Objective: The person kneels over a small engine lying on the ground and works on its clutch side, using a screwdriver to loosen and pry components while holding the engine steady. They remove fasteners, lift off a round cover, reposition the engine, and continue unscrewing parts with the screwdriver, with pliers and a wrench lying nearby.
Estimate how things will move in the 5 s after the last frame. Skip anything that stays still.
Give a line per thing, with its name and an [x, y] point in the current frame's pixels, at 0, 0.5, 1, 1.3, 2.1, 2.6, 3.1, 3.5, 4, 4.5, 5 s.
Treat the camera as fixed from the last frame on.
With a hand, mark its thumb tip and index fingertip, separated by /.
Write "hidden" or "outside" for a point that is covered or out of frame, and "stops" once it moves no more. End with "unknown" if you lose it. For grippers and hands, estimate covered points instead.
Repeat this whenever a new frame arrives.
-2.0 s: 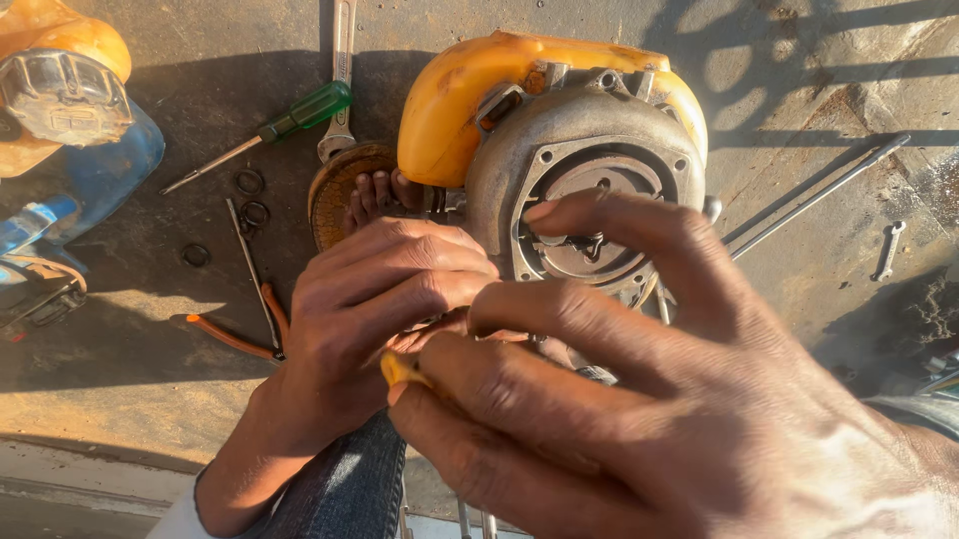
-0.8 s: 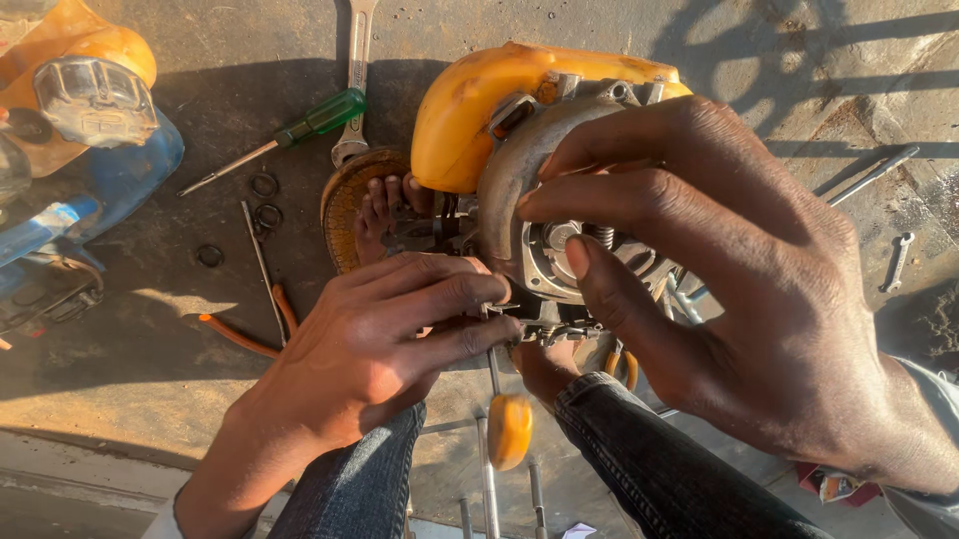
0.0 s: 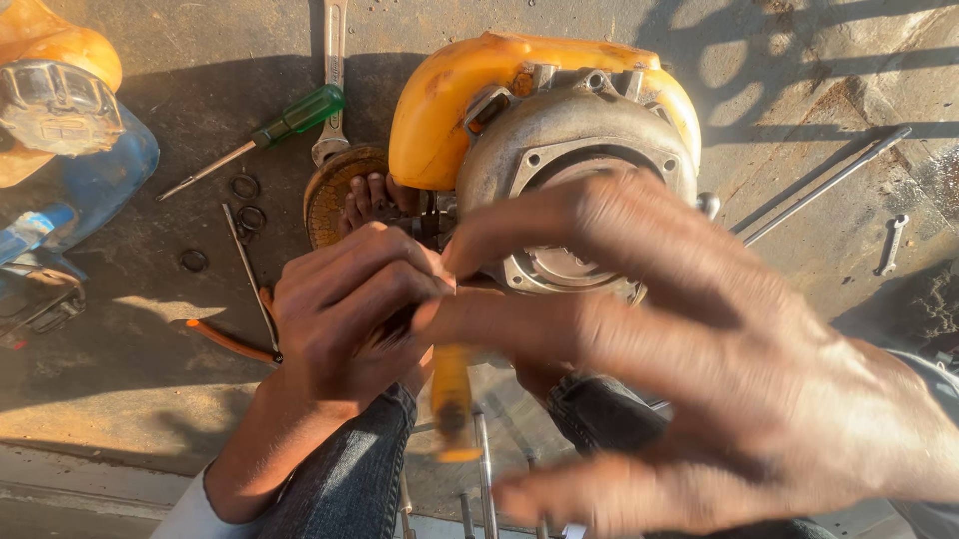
yellow-handled screwdriver: [451, 382] [455, 362] hidden hidden [862, 236] [681, 304] [588, 373] [587, 376] [622, 373] [792, 100] [814, 100]
small dark screw: hidden hidden hidden hidden hidden [458, 303] [520, 354] [537, 347] [563, 335] hidden hidden
left hand: [462, 296]/[451, 275] [442, 288]/[439, 244] [427, 268]/[435, 241] [431, 273]/[438, 236] [415, 284]/[439, 240] [418, 338]/[444, 280] [488, 372]/[506, 337] [499, 373]/[517, 343] [519, 365]/[512, 313] [414, 311]/[408, 284] [419, 309]/[403, 238]
right hand: [467, 487]/[385, 302] [472, 498]/[419, 368] [445, 486]/[461, 340] [545, 380]/[563, 239] [950, 189]/[824, 249] [674, 288]/[680, 260] [548, 390]/[557, 340] [554, 365]/[563, 318] [594, 336]/[600, 304] [723, 95]/[721, 77] [745, 94]/[744, 57]

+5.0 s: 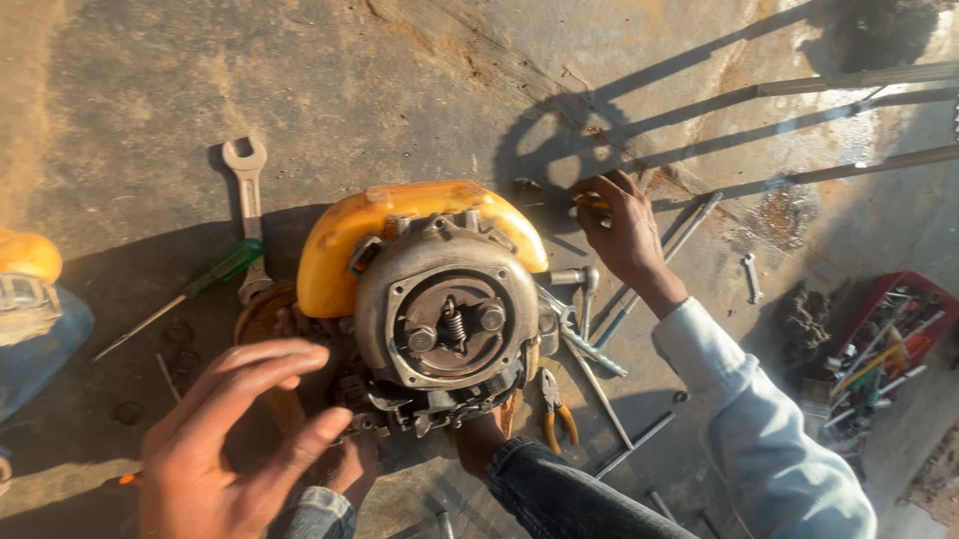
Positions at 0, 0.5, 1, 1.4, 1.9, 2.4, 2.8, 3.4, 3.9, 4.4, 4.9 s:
yellow-handled screwdriver: [596, 205] [565, 241] [527, 242] [527, 242] [527, 242] [561, 242] [585, 228] [614, 246] [545, 274] [539, 277] [546, 297]
round gray metal clutch cover: [447, 311] [444, 315] [447, 314] [456, 324] [287, 242] [160, 141] [177, 154] stops
left hand: [333, 413]/[311, 357] [434, 406]/[391, 251] [415, 407]/[388, 247] [411, 433]/[385, 249] [218, 243]/[208, 179] [139, 140]/[20, 99] [155, 162]/[63, 103] [224, 216]/[174, 170] [487, 384]/[480, 258] [481, 373]/[460, 257] [472, 365]/[484, 255]
right hand: [570, 198]/[562, 174] [559, 255]/[561, 204] [499, 387]/[507, 238] [506, 404]/[512, 238] [449, 338]/[441, 207] [550, 255]/[539, 200] [574, 224]/[581, 181] [608, 256]/[642, 222] [551, 288]/[562, 270] [545, 299]/[547, 251] [551, 316]/[548, 278]

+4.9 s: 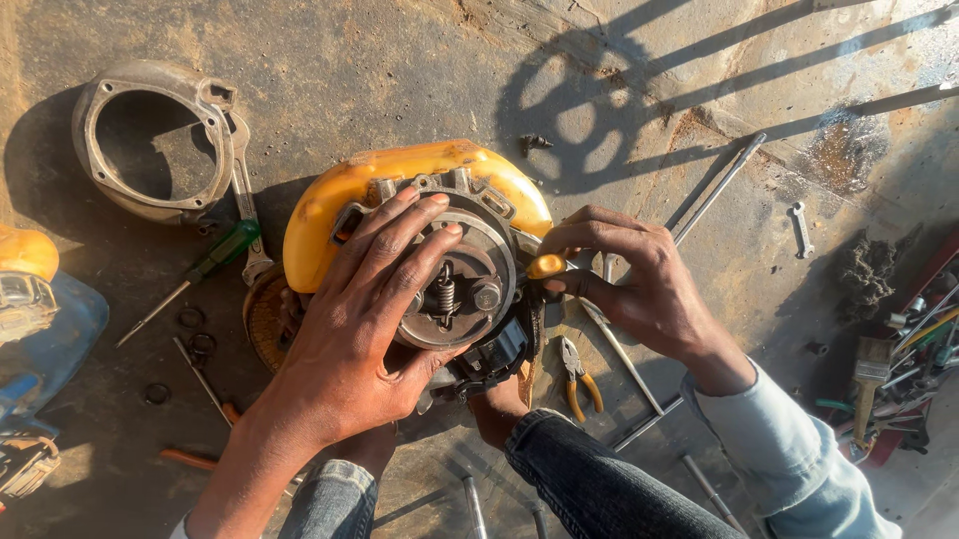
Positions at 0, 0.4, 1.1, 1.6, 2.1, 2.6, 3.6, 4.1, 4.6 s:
yellow-handled screwdriver: [542, 269] [558, 282] [550, 294] [554, 313] [560, 337] [585, 336] [278, 363] [325, 366] [281, 369]
small engine with yellow tank: [423, 277] [423, 279] [415, 280] [416, 278] [415, 280] [413, 281] [354, 296] [380, 283] [355, 285]
left hand: [460, 348]/[457, 230] [425, 350]/[455, 234] [457, 359]/[449, 241] [461, 350]/[462, 228] [447, 347]/[469, 239] [433, 345]/[466, 240] [285, 383]/[300, 343] [322, 403]/[305, 373] [282, 391]/[279, 326]
right hand: [549, 290]/[543, 249] [560, 316]/[564, 256] [547, 316]/[554, 248] [555, 341]/[573, 275] [562, 352]/[583, 347] [593, 357]/[614, 305] [477, 340]/[491, 263] [519, 292]/[530, 249] [479, 318]/[487, 253]

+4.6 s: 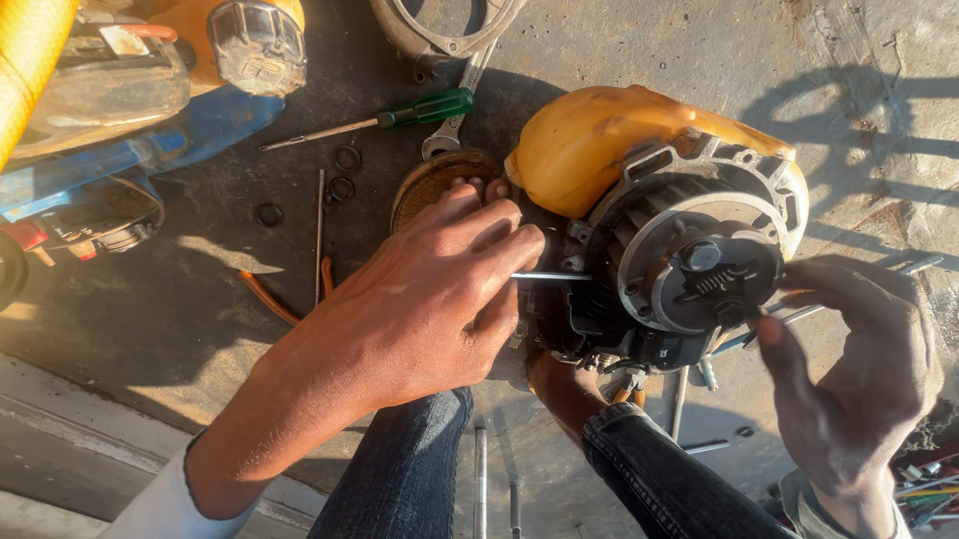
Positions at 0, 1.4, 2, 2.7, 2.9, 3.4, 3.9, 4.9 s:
yellow-handled screwdriver: [520, 275] [516, 277] [557, 279] [566, 279] [571, 279] [581, 280] [505, 265] [866, 263]
small engine with yellow tank: [656, 232] [646, 235] [648, 232] [648, 229] [649, 229] [661, 234] [677, 246] [664, 243]
left hand: [517, 297]/[540, 232] [555, 284]/[536, 248] [520, 309]/[531, 285] [511, 330]/[543, 289] [544, 329]/[571, 283] [522, 339]/[557, 274] [483, 305]/[514, 259] [727, 342]/[778, 216]
right hand: [753, 323]/[817, 268] [692, 348]/[699, 232] [695, 347]/[696, 230] [683, 343]/[697, 228] [682, 345]/[698, 231] [685, 344]/[711, 239] [841, 315]/[892, 233] [848, 211]/[812, 200]

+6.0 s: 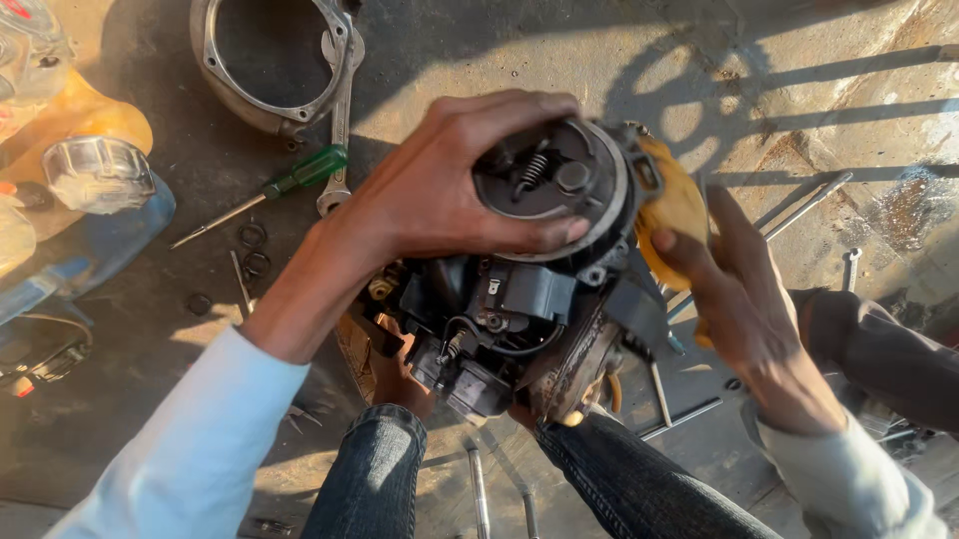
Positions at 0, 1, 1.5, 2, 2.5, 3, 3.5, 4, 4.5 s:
yellow-handled screwdriver: [704, 292] [686, 231] [712, 343] [700, 412] [694, 376] [684, 370] [706, 373] [669, 405] [677, 389]
small engine with yellow tank: [539, 262] [532, 212] [522, 212] [522, 215] [513, 218] [501, 221] [498, 205] [493, 206] [491, 215]
left hand: [579, 248]/[583, 105] [579, 126]/[536, 58] [585, 184]/[584, 135] [564, 186]/[575, 146] [560, 186]/[570, 142] [561, 179]/[563, 139] [585, 168]/[573, 116] [594, 162]/[570, 105] [577, 172]/[563, 122]
right hand: [656, 227]/[664, 205] [632, 235]/[676, 186] [678, 422]/[691, 244] [658, 392]/[667, 368] [646, 343]/[662, 326] [632, 359]/[619, 320] [672, 368]/[657, 330] [629, 384]/[615, 318] [619, 349]/[608, 311]

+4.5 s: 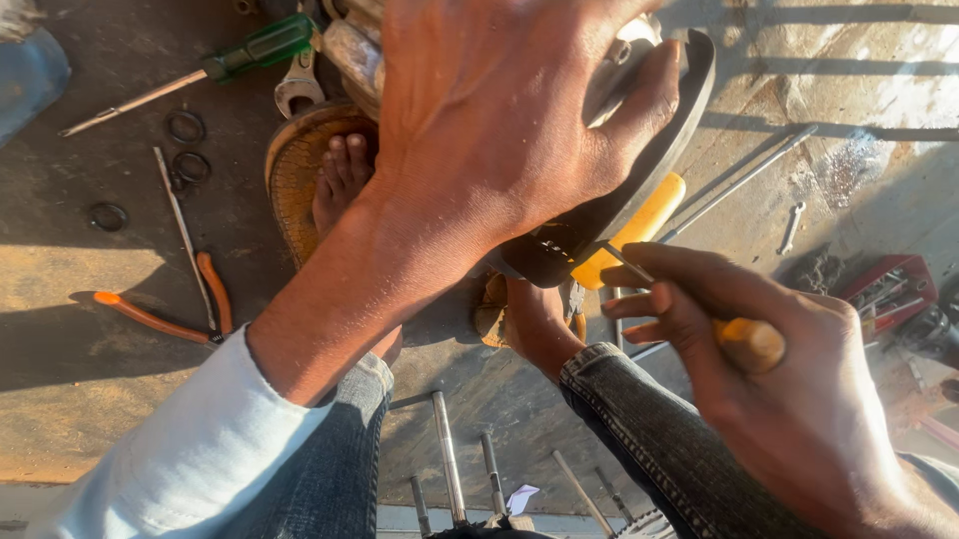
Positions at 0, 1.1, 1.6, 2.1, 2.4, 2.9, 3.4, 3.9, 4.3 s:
yellow-handled screwdriver: [707, 317] [695, 313] [681, 311] [657, 351] [686, 321] [692, 322] [664, 322] [702, 337] [678, 308]
left hand: [655, 61]/outside [668, 69]/[657, 16] [656, 74]/[651, 17] [654, 69]/[658, 15] [657, 65]/[667, 14] [641, 73]/[653, 19] stops
right hand: [652, 276]/[631, 239] [634, 297]/[623, 296] [640, 304]/[633, 297] [638, 378]/[638, 263] [644, 354]/[669, 297] [654, 365]/[699, 311] [705, 367]/[678, 275] [705, 352]/[667, 274] [677, 371]/[685, 292]

